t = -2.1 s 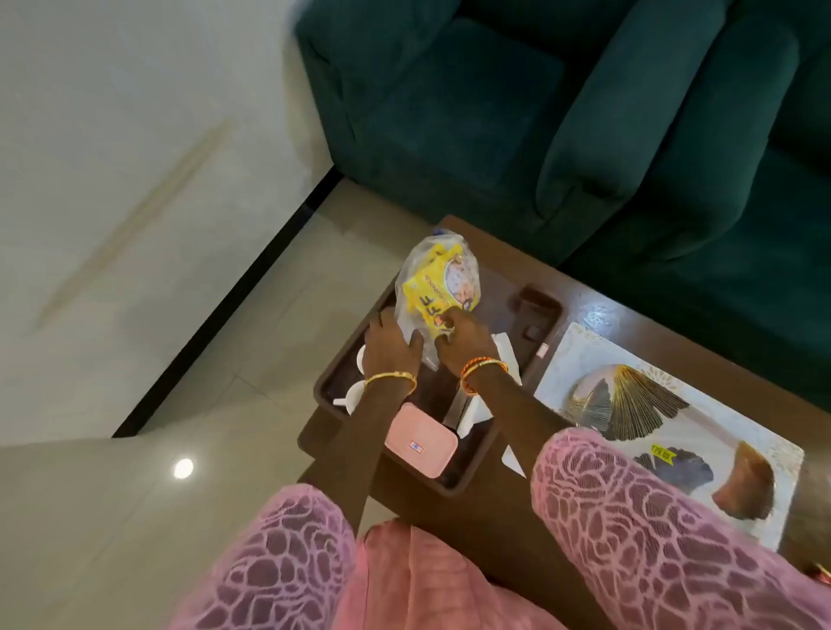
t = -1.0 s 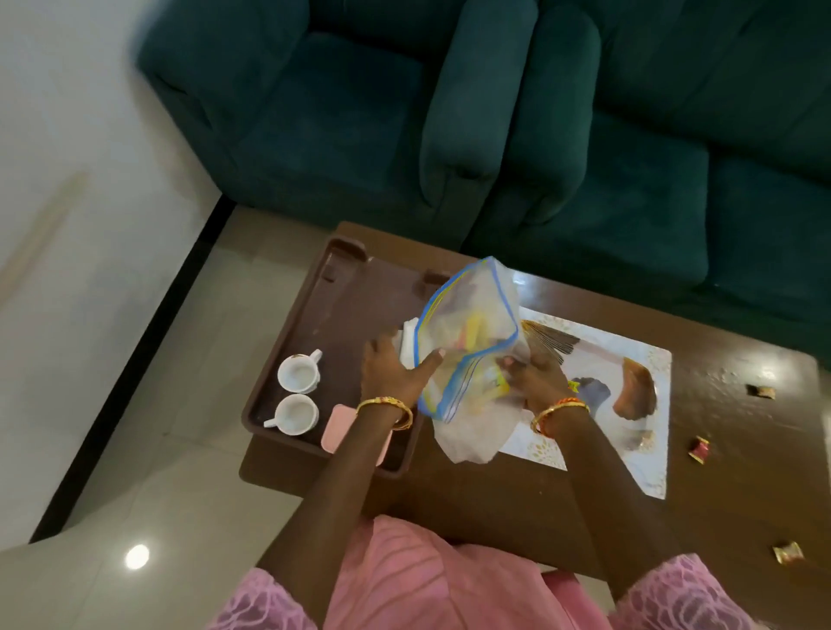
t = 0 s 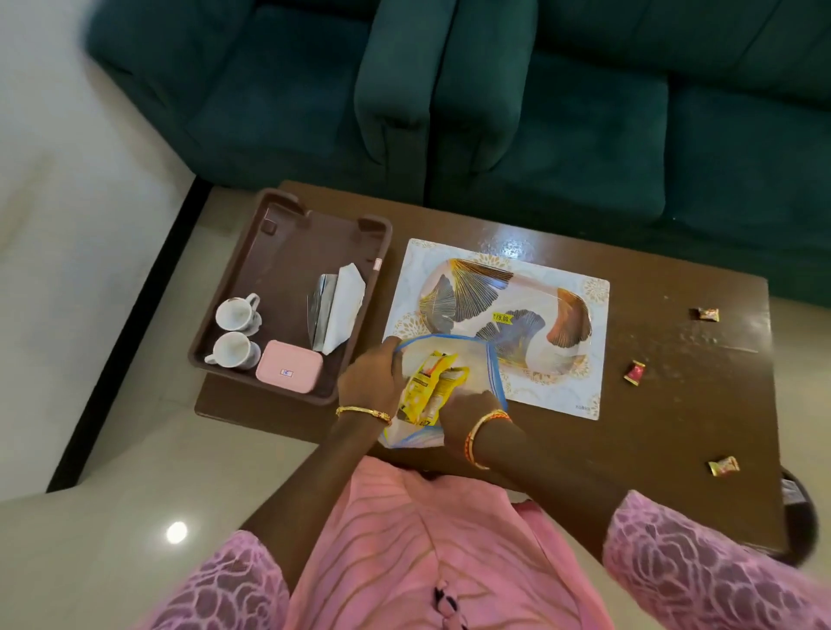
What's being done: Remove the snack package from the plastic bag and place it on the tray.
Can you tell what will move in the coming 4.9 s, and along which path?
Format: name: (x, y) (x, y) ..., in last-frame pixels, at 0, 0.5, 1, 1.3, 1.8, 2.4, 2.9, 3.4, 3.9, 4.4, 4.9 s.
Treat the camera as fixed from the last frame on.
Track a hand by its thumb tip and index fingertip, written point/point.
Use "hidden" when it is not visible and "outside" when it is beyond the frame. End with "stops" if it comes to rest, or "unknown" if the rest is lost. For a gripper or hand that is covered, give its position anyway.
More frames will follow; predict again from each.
clear zip bag with blue seal: (441, 387) (448, 404) (438, 411) (418, 416) (446, 418) (478, 449) (494, 444) (496, 401) (502, 383) (496, 379) (493, 404)
yellow Zoff snack packet: (444, 384) (446, 384) (437, 394) (413, 406) (508, 332) (523, 364) (519, 348) (606, 305) (570, 305) stops
yellow Zoff snack packet: (419, 394) (412, 423) (411, 430) (404, 427) (425, 402) (463, 421) (479, 424) (486, 403) (473, 401) (474, 390) (480, 397)
left hand: (397, 348)/(397, 338) (402, 369)/(399, 354) (386, 381)/(378, 367) (383, 363)/(379, 364) (417, 345)/(418, 318) (488, 366)/(491, 356) (488, 358)/(489, 361) (506, 343)/(485, 339) (500, 331)/(486, 328) (495, 328)/(481, 326) (478, 356)/(477, 346)
right hand: (452, 430)/(454, 417) (410, 406)/(406, 394) (407, 406)/(414, 403) (436, 395)/(424, 390) (533, 301)/(524, 296) (498, 325)/(503, 323) (516, 367)/(527, 350) (601, 319)/(611, 309) (581, 313)/(589, 309) (593, 312)/(607, 319) (576, 344)/(562, 343)

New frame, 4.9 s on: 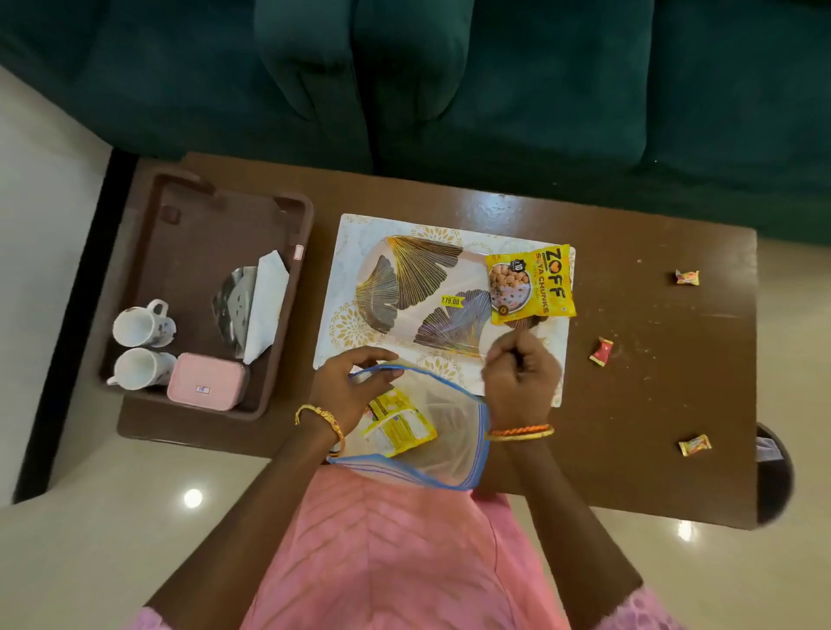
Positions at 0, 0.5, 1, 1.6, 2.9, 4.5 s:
clear zip bag with blue seal: (415, 429) (369, 466) (324, 527) (319, 478) (393, 440) (377, 415)
yellow Zoff snack packet: (400, 421) (370, 436) (333, 459) (328, 493) (491, 385) (508, 350)
left hand: (398, 371)/(396, 358) (338, 430)/(341, 414) (300, 461)/(305, 444) (284, 423)/(283, 409) (414, 389)/(405, 365) (352, 350)/(353, 363)
right hand: (505, 358)/(487, 359) (340, 461)/(341, 444) (321, 474)/(340, 454) (359, 497)/(353, 485) (509, 381)/(522, 362) (438, 415)/(443, 374)

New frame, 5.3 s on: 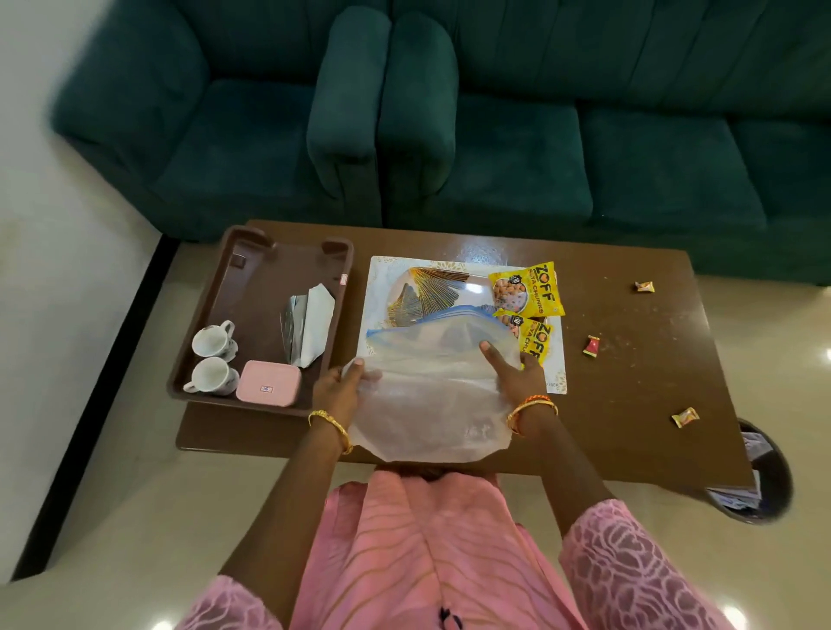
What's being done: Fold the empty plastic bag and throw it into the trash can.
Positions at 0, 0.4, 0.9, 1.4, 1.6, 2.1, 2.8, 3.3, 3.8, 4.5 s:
clear zip bag with blue seal: (432, 387) (413, 396) (412, 414) (417, 382) (416, 388) (431, 403) (509, 423) (728, 437) (790, 467) (727, 463)
left hand: (361, 363)/(360, 367) (363, 414)/(353, 369) (418, 425)/(391, 355) (400, 384)/(411, 382) (389, 382)/(393, 371) (422, 420)/(404, 370) (514, 411)/(500, 406) (721, 420)/(690, 403) (777, 468)/(762, 464) (724, 466)/(714, 460)
right hand: (483, 344)/(504, 348) (462, 414)/(476, 374) (458, 368)/(463, 363) (428, 383)/(460, 363) (441, 394)/(457, 364) (434, 427)/(463, 350) (507, 432)/(559, 382) (729, 449)/(723, 446) (799, 476)/(812, 495) (724, 476)/(740, 494)

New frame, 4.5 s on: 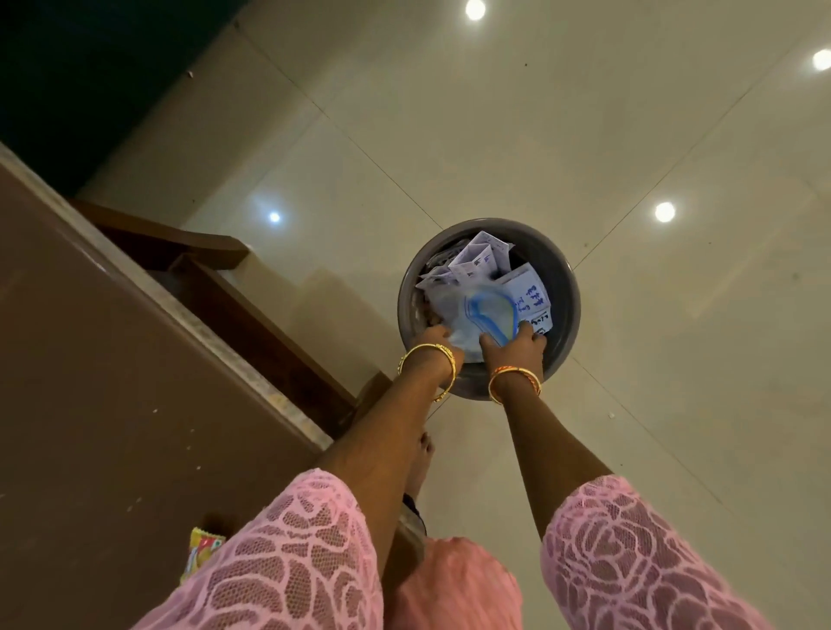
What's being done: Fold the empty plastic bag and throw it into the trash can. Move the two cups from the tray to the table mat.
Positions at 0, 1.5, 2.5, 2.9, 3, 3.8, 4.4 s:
left hand: (457, 352)/(451, 336) outside outside outside outside outside outside
right hand: (484, 334)/(521, 326) outside outside outside outside outside outside

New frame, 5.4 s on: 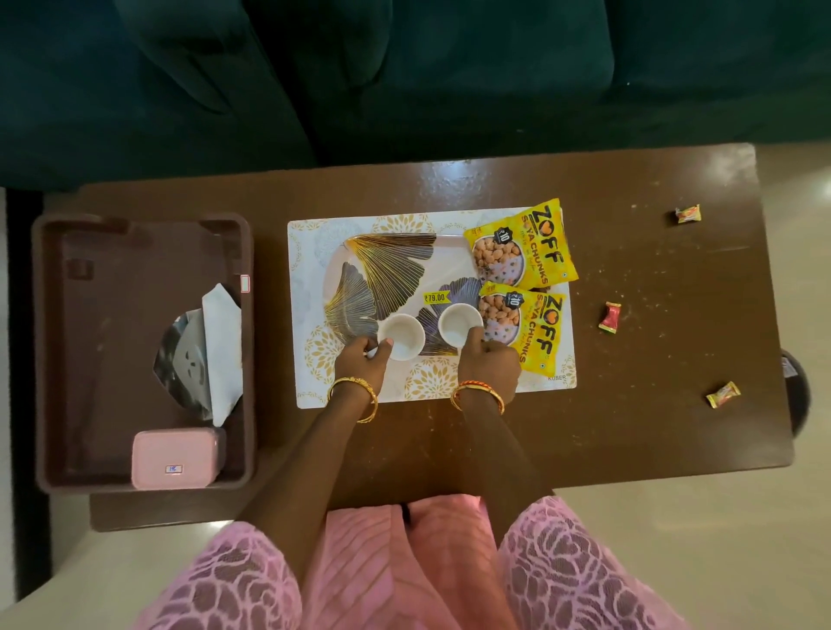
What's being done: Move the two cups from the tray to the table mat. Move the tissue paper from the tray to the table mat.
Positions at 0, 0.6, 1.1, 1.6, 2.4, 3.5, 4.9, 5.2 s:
white cup: (401, 336) (456, 269) (460, 272) (464, 275) (465, 281) (452, 287) stops
white folded tissue paper: (222, 351) (222, 351) (222, 351) (222, 351) (222, 351) (222, 351) (182, 328) (78, 341)
steel napkin holder: (183, 362) (183, 362) (183, 362) (183, 362) (183, 362) (183, 362) (182, 364) (170, 375)
left hand: (389, 338)/(383, 351) (373, 301)/(343, 294) unknown
right hand: (480, 329)/(470, 349) (472, 271)/(476, 267) unknown

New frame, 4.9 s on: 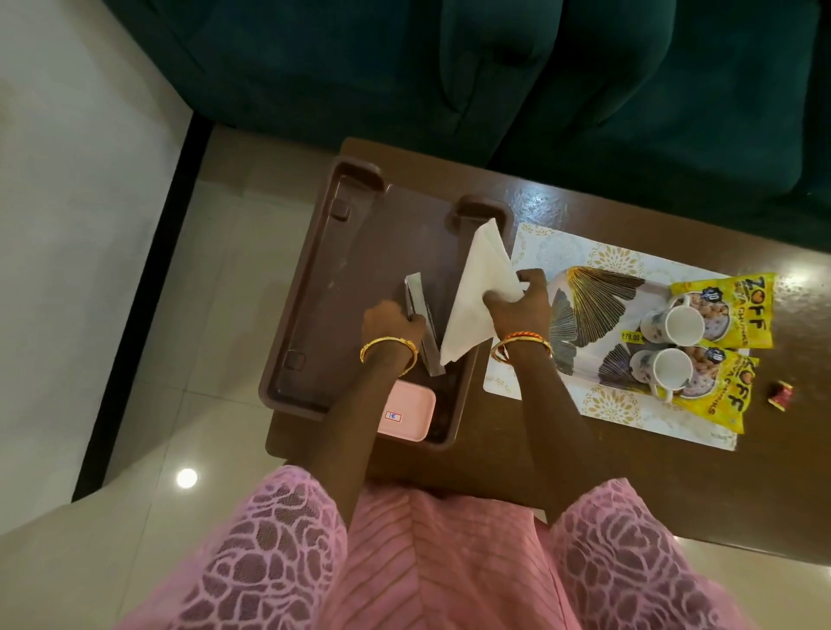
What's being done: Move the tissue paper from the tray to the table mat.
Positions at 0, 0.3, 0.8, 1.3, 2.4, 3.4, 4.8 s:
white folded tissue paper: (480, 292) (447, 278) (395, 307) (390, 305) (615, 293) (637, 283) (614, 302)
steel napkin holder: (423, 322) (413, 329) (400, 331) (390, 316) (606, 299) (633, 290) (620, 318)
left hand: (418, 316)/(407, 326) (417, 325)/(410, 335) (381, 343)/(366, 322) (385, 322)/(359, 283) (588, 305)/(589, 281) (601, 295)/(603, 269) (364, 381)/(363, 374)
right hand: (484, 289)/(510, 274) (461, 281)/(467, 271) (420, 316)/(415, 308) (396, 328)/(409, 296) (620, 314)/(622, 286) (643, 300)/(646, 270) (425, 391)/(424, 383)

